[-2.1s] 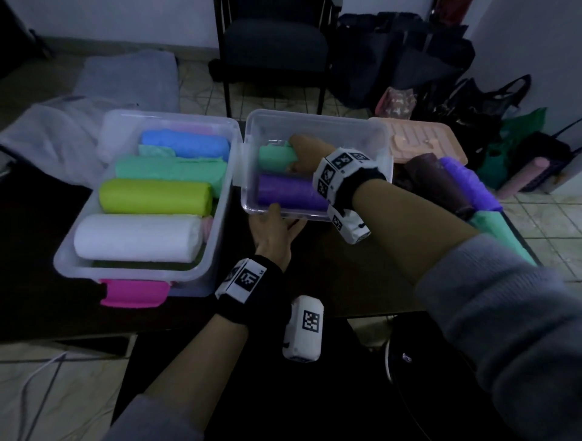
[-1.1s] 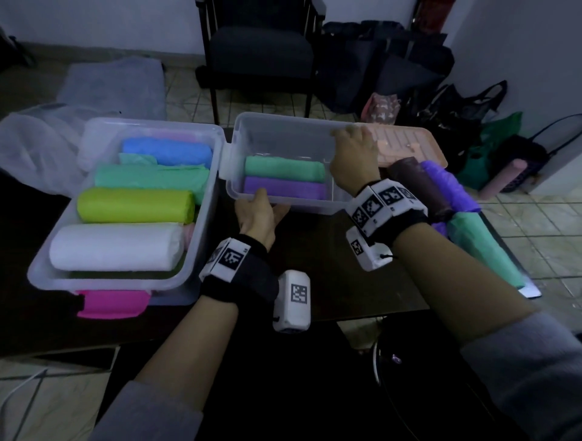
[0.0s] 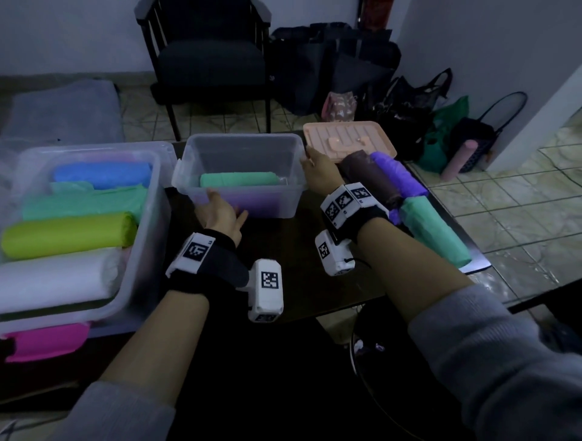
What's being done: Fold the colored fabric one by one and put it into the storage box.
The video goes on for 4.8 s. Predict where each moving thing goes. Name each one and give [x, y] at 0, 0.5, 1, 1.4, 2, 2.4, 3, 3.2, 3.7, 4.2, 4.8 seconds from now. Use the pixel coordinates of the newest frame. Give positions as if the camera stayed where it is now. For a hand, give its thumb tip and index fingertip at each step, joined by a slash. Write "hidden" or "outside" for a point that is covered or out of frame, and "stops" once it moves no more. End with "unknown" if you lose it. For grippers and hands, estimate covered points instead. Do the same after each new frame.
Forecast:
mint green fabric roll: [434, 231] [421, 228] [385, 258] [344, 240] [326, 254] [327, 258] [336, 258] [334, 264] [336, 265] [333, 267] [331, 272]
left hand: [216, 188]/[215, 194] [323, 266]/[306, 243] [324, 267]/[307, 244] [349, 279]/[340, 233] [310, 237]/[315, 230] [328, 250]/[315, 218] [293, 208]/[290, 217] [312, 237]/[292, 232] [338, 192]/[333, 193] [372, 194]/[376, 190] [332, 244]/[338, 220]
right hand: [305, 157]/[304, 154] [423, 212]/[444, 207] [367, 250]/[384, 240] [353, 230]/[353, 236] [342, 268]/[338, 236] [329, 276]/[336, 243] [355, 284]/[347, 245] [341, 294]/[336, 248] [328, 302]/[324, 260] [333, 298]/[331, 259] [333, 299]/[324, 260]

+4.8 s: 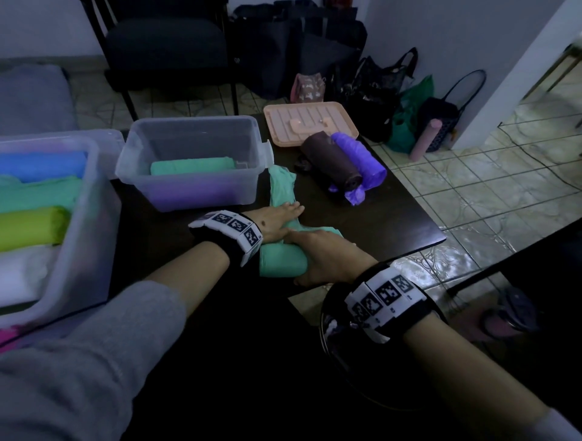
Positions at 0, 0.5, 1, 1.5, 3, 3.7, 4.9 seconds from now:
mint green fabric roll: [287, 255] [290, 255] [287, 241] [296, 245] [281, 245] [277, 237] [251, 221]
left hand: [292, 227]/[299, 203] [292, 227]/[299, 204] [293, 209]/[297, 203] [280, 248]/[287, 226] [263, 255]/[270, 227] [259, 249]/[264, 219] [163, 172]/[166, 178]
right hand: [294, 281]/[284, 244] [294, 286]/[293, 242] [292, 264]/[294, 233] [291, 235]/[304, 245] [278, 252]/[279, 240] [277, 251]/[280, 223] [240, 241]/[249, 207]

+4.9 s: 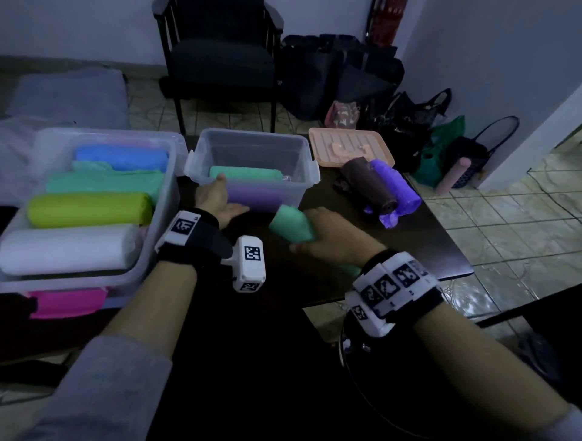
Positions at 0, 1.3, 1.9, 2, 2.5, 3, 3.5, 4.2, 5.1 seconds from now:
small clear storage box: [252, 170] [246, 165] [245, 162] [247, 162] [240, 171] [249, 173] stops
mint green fabric roll: [298, 229] [225, 173] [222, 172] [223, 171] [239, 172] stops
dark brown fabric roll: [368, 185] [368, 185] [368, 185] [368, 185] [368, 185] [359, 171] [362, 178] [348, 189] [331, 236]
left hand: [227, 176]/[225, 181] [223, 203]/[221, 194] [221, 194]/[217, 189] [219, 191]/[212, 186] [223, 179]/[215, 176] [300, 232]/[282, 222] [324, 269]/[303, 238] [324, 270]/[303, 238] [297, 224]/[291, 221]
right hand: [290, 246]/[298, 217] [226, 187]/[230, 156] [223, 180]/[219, 156] [222, 180]/[222, 153] [306, 169]/[300, 177] [348, 176]/[354, 170] [359, 199]/[371, 179] [348, 205]/[368, 202] [354, 265]/[345, 228]

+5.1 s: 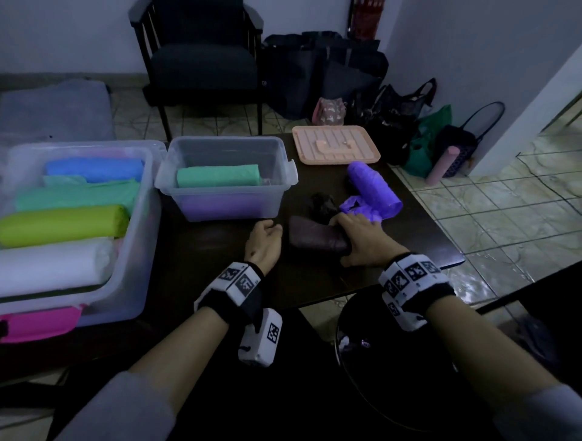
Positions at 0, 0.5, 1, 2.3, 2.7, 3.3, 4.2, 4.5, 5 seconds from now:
dark brown fabric roll: [318, 235] [318, 233] [348, 179] [340, 222] [339, 231] [330, 250] [322, 254] [322, 249] [326, 246]
left hand: [281, 225]/[276, 222] [307, 228]/[297, 231] [298, 206]/[298, 224] [331, 156]/[323, 155] [334, 129]/[329, 126] [329, 237]/[330, 221] [321, 244]/[325, 218] [318, 234]/[323, 227] [310, 262]/[308, 250]
right hand: [342, 262]/[331, 225] [339, 252]/[328, 216] [350, 191]/[357, 184] [325, 288]/[315, 255] [326, 289]/[316, 256] [325, 289]/[319, 255] [315, 295]/[309, 260] [317, 285]/[316, 257] [331, 292]/[327, 253]

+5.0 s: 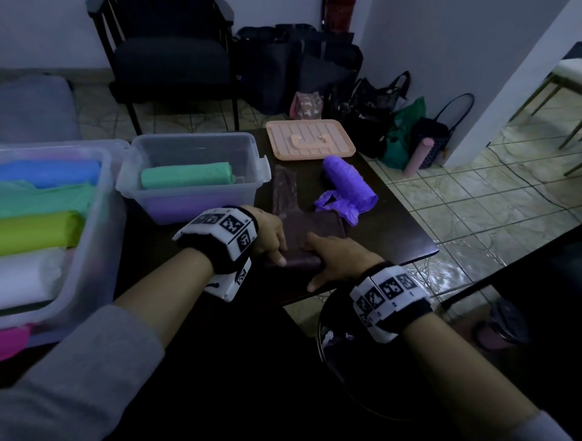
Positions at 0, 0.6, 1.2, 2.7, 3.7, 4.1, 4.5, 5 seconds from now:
dark brown fabric roll: [301, 244] [306, 241] [301, 240] [285, 252] [282, 233] [269, 249] [266, 250] [261, 249]
left hand: [286, 260]/[285, 248] [284, 240]/[293, 233] [291, 241]/[292, 233] [269, 271]/[273, 248] [273, 248]/[272, 227] [255, 262]/[261, 240] [255, 260]/[260, 239] [213, 207]/[182, 211]
right hand: [309, 290]/[304, 250] [307, 273]/[308, 237] [296, 270]/[295, 239] [282, 271]/[285, 256] [282, 257]/[282, 225] [274, 268]/[283, 248] [263, 278]/[273, 251] [266, 268]/[268, 240]

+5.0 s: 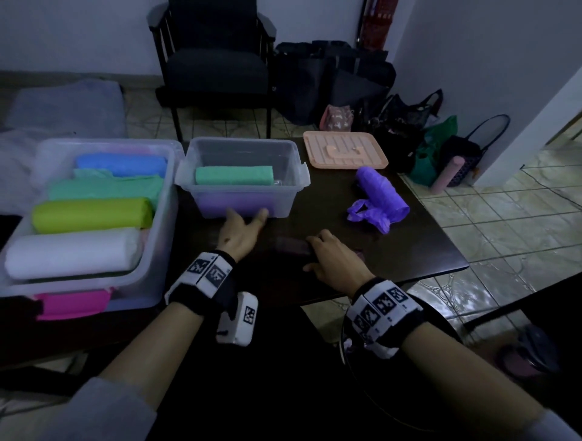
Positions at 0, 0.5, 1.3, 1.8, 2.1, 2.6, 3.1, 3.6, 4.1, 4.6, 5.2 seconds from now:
dark brown fabric roll: [298, 247] [246, 163] [216, 189] [218, 191] [218, 190] [235, 180] stops
bright purple fabric roll: [382, 195] [382, 195] [382, 195] [382, 195] [382, 195] [382, 195] [382, 195] [377, 192] [349, 217] [344, 231] [356, 227]
left hand: [260, 205]/[229, 207] [210, 192]/[196, 190] [209, 205]/[193, 191] [209, 207]/[190, 191] [208, 206]/[190, 191] [207, 195]/[191, 184] [259, 208]/[241, 210] [339, 269]/[318, 242] [344, 255]/[315, 241] [328, 213]/[318, 210] [376, 160]/[336, 171]
right hand: [302, 265]/[304, 240] [253, 185]/[256, 155] [234, 184]/[225, 178] [234, 176]/[227, 177] [235, 175]/[234, 176] [300, 176]/[301, 161] [302, 173]/[305, 162] [394, 191]/[401, 184] [347, 219]/[366, 218] [360, 236]/[343, 213] [350, 270]/[340, 234]

